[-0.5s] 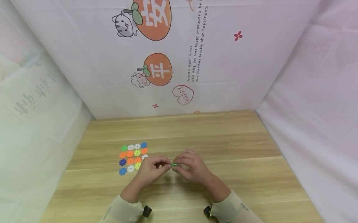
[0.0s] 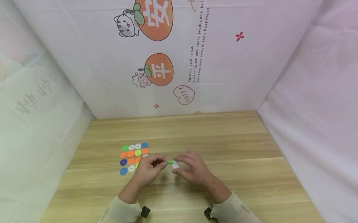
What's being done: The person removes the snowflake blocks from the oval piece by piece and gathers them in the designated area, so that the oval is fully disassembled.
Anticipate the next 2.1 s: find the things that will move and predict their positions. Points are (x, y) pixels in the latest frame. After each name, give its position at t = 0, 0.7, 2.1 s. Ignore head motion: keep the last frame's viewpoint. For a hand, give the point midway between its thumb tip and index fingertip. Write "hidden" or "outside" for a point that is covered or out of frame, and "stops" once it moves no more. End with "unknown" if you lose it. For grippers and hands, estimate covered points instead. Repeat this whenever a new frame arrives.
green snowflake block: (171, 162) (156, 158) hidden
left hand: (170, 163) (157, 160) unknown

